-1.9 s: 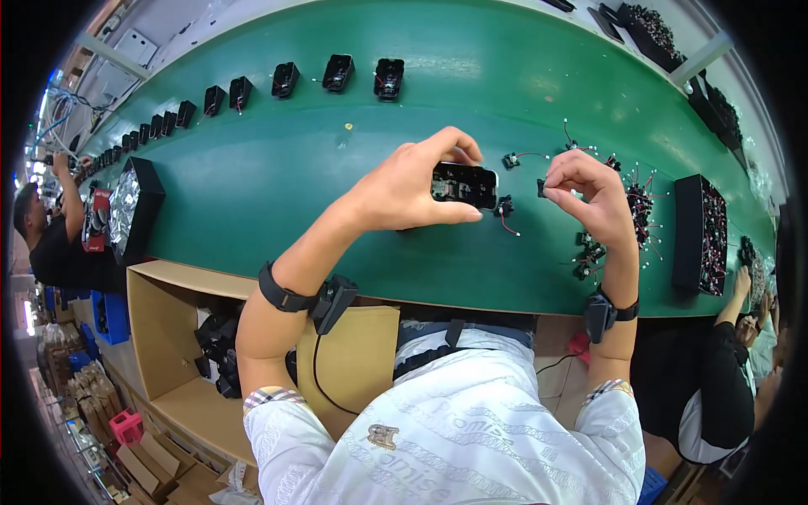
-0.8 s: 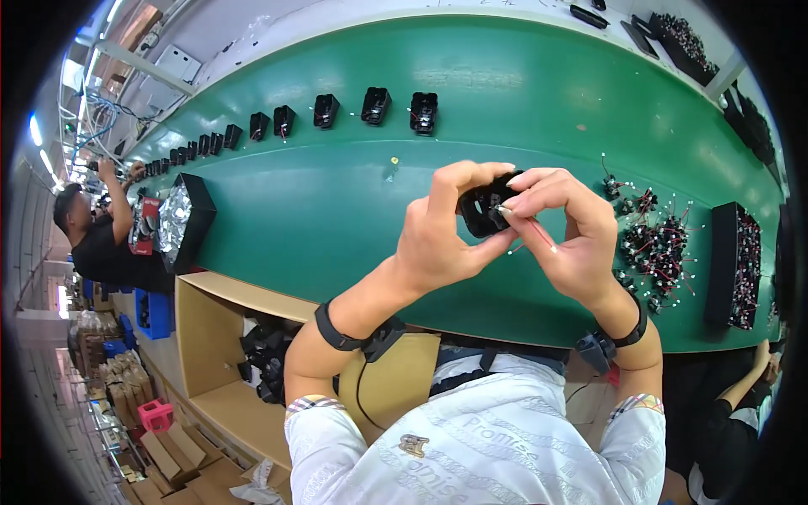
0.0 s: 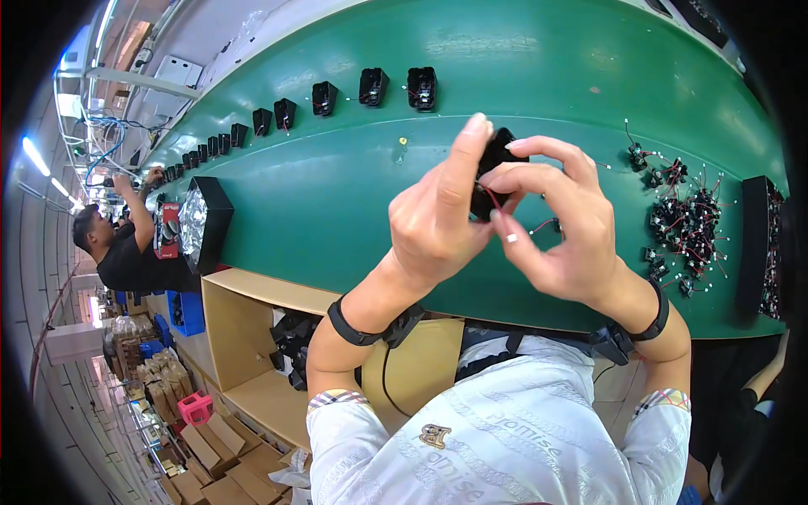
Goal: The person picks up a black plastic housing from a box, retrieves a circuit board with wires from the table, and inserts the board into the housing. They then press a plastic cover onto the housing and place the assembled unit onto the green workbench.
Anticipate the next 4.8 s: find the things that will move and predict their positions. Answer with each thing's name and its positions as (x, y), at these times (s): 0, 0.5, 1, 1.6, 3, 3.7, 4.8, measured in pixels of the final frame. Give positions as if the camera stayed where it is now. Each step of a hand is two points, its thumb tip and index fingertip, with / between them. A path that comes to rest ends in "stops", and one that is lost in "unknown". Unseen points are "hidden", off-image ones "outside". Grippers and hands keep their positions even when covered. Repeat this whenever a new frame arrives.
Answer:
black plastic housing: (495, 174) (502, 195) (501, 191) (493, 195) (434, 89) stops
black plastic housing: hidden hidden hidden hidden (482, 219) (492, 218) (490, 274)
small circuit board with wires: hidden hidden hidden hidden hidden (547, 198) (496, 284)
left hand: (501, 177)/(474, 119) (513, 184)/(504, 141) (516, 195)/(515, 140) (526, 211)/(516, 147) (483, 213)/(477, 179) (477, 232)/(485, 190) (466, 293)/(496, 254)
right hand: (510, 211)/(506, 191) (512, 218)/(520, 161) (550, 182)/(537, 163) (552, 178)/(511, 138) (566, 194)/(560, 178) (553, 204)/(550, 191) (517, 292)/(513, 292)

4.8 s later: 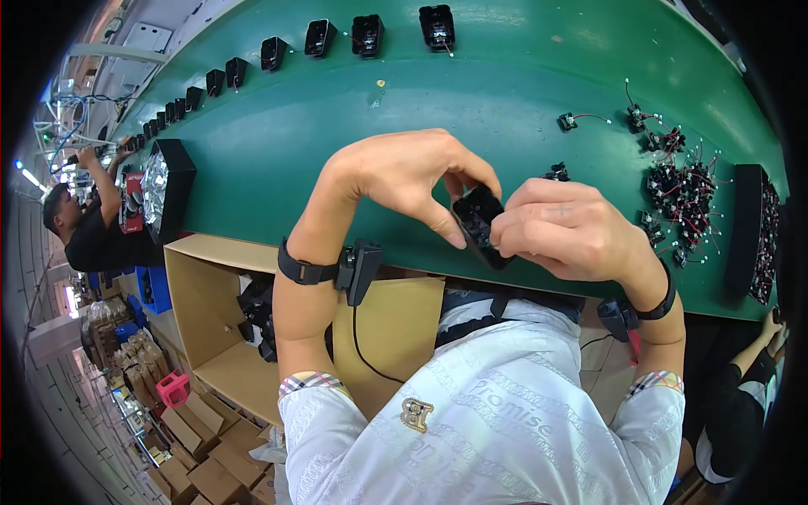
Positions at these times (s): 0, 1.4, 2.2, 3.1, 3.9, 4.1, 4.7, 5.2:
black plastic housing: (484, 226) (380, 144) (465, 28) (447, 19) stops
black plastic housing: hidden hidden hidden (221, 286) (498, 156) (489, 154) stops
small circuit board with wires: (567, 121) (567, 121) (567, 121) (555, 131) (531, 151) (521, 171) (523, 167) (519, 148)
left hand: (457, 247)/(489, 204) (505, 85)/(523, 153) (254, 289)/(257, 287) (231, 290)/(218, 278) (499, 197)/(510, 118) (494, 198)/(507, 122) (501, 200)/(511, 118) (508, 187)/(509, 114)
right hand: (515, 246)/(514, 245) (555, 155)/(566, 116) (480, 35)/(487, 14) (566, 126)/(569, 119) (552, 163)/(563, 158) (543, 179)/(552, 174) (543, 173)/(553, 173) (531, 163)/(540, 158)

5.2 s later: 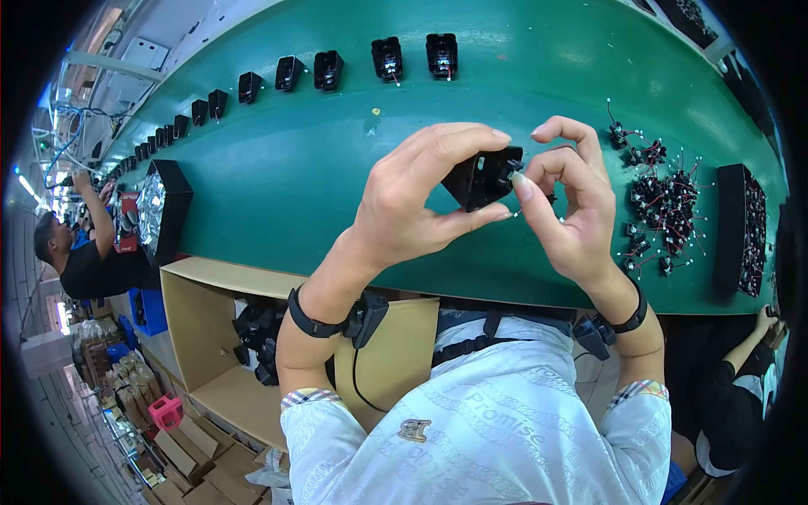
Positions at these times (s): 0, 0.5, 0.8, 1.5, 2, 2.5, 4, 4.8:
black plastic housing: (482, 177) (488, 192) (505, 213) (496, 186) (485, 201) (495, 216) (483, 193) (492, 205)
small circuit board with wires: (510, 173) (513, 175) (529, 162) (510, 204) (498, 218) (497, 233) hidden hidden
left hand: (500, 209)/(501, 142) (503, 210)/(513, 158) (512, 209)/(528, 175) (503, 224)/(493, 134) (503, 249)/(503, 163) (490, 269)/(494, 165) (477, 154)/(461, 167) (474, 161)/(464, 177)
right hand: (520, 186)/(528, 181) (523, 188)/(532, 183) (529, 191)/(539, 180) (547, 220)/(534, 199) (509, 249)/(506, 225) (514, 248)/(511, 233) (521, 190)/(492, 203) (518, 218)/(472, 189)

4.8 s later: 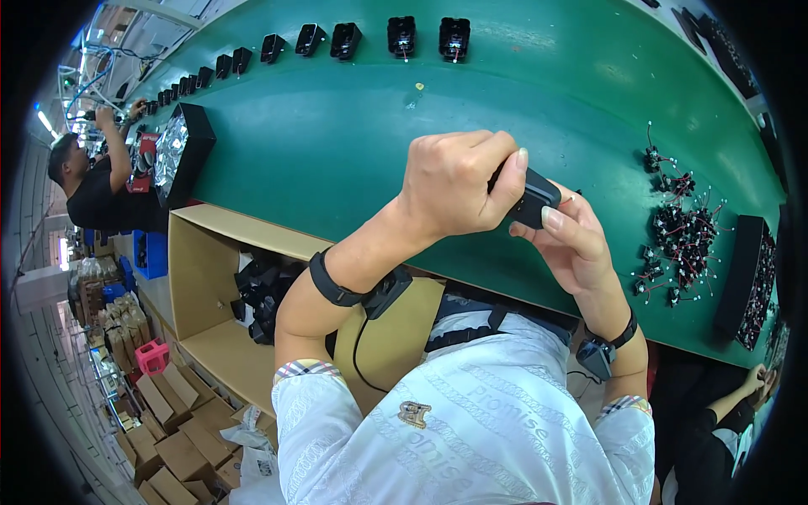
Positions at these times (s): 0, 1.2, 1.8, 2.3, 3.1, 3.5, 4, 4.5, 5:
black plastic housing: (530, 198) (531, 202) (520, 55) (495, 49) (486, 38) stops
small circuit board with wires: hidden hidden (567, 204) (579, 206) (599, 209) hidden hidden hidden hidden
left hand: (517, 153)/(502, 166) (522, 158)/(513, 168) (490, 125)/(471, 83) (493, 147)/(481, 116) (480, 211)/(483, 182) (197, 180)/(196, 170) (301, 115)/(299, 112) (312, 110)/(312, 108) (205, 165)/(215, 157)
right hand: (550, 218)/(507, 181) (545, 225)/(537, 180) (515, 87)/(520, 50) (500, 67)/(492, 40) (583, 219)/(572, 194) (512, 214)/(516, 199) (506, 195)/(518, 173) (527, 191)/(532, 184) (534, 195)/(535, 194)

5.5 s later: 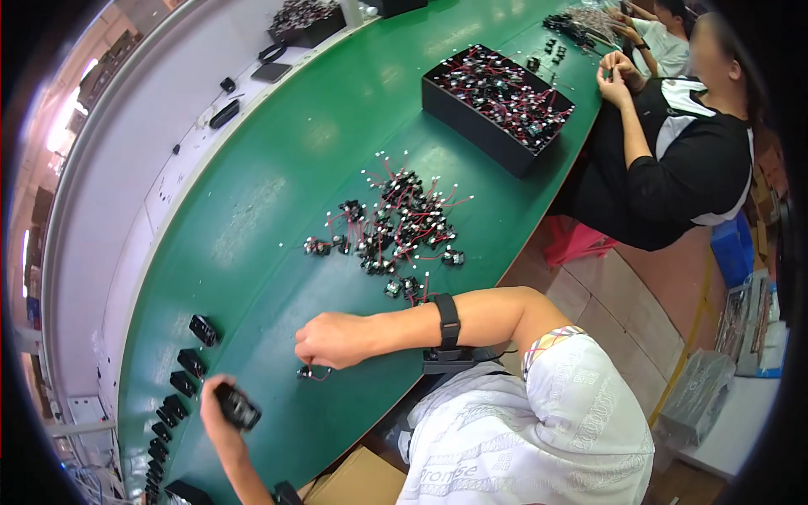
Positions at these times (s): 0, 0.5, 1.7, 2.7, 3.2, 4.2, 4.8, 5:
black plastic housing: (236, 405) (228, 420) (217, 428) (226, 425) (216, 424) (181, 455) (196, 357) (183, 389)
left hand: (205, 391)/(224, 382) (257, 345)/(288, 348) (267, 346)/(291, 351) (266, 349)/(299, 352) (262, 354)/(298, 354) (209, 395)/(200, 382) outside (341, 499)/(328, 497)
right hand: (315, 360)/(314, 359) (307, 355)/(298, 355) (309, 365)/(309, 357) (327, 378)/(305, 365) (322, 370)/(305, 353) (256, 368)/(251, 354) (235, 315)/(224, 303) (251, 324)/(238, 317)

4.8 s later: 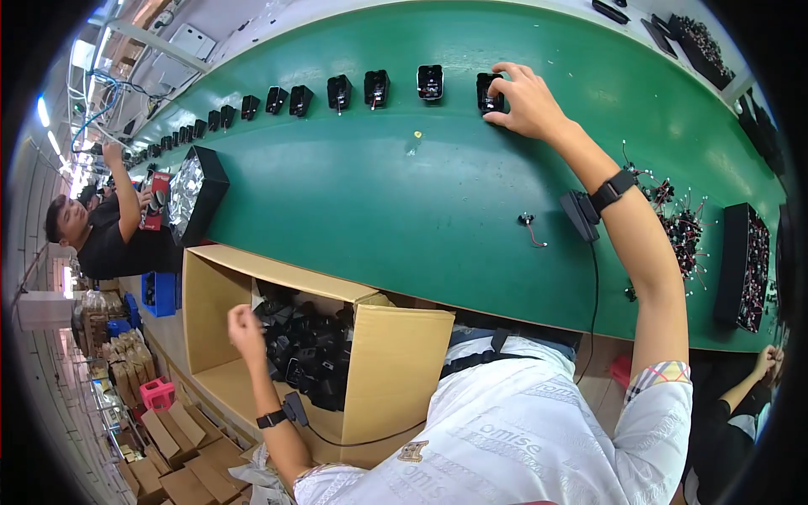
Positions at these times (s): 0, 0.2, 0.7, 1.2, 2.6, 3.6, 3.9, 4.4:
black plastic housing: hidden hidden hidden (218, 298) (517, 191) (534, 196) (534, 206) (534, 219)
small circuit board with wires: (525, 220) (525, 220) (532, 221) (540, 222) (550, 215) (538, 219) hidden hidden
left hand: (248, 305)/(250, 305) (332, 315)/(324, 301) (352, 322)/(341, 297) (195, 270)/(219, 263) (529, 188)/(529, 166) (539, 183)/(536, 169) (550, 198)/(538, 178) (536, 181)/(513, 191)
right hand: (497, 113)/(501, 96) (523, 138)/(521, 120) (550, 230)/(534, 222) (547, 232)/(550, 225) (555, 219)/(555, 213) (540, 235)/(542, 204) (533, 242)/(536, 206) (551, 241)/(529, 220)

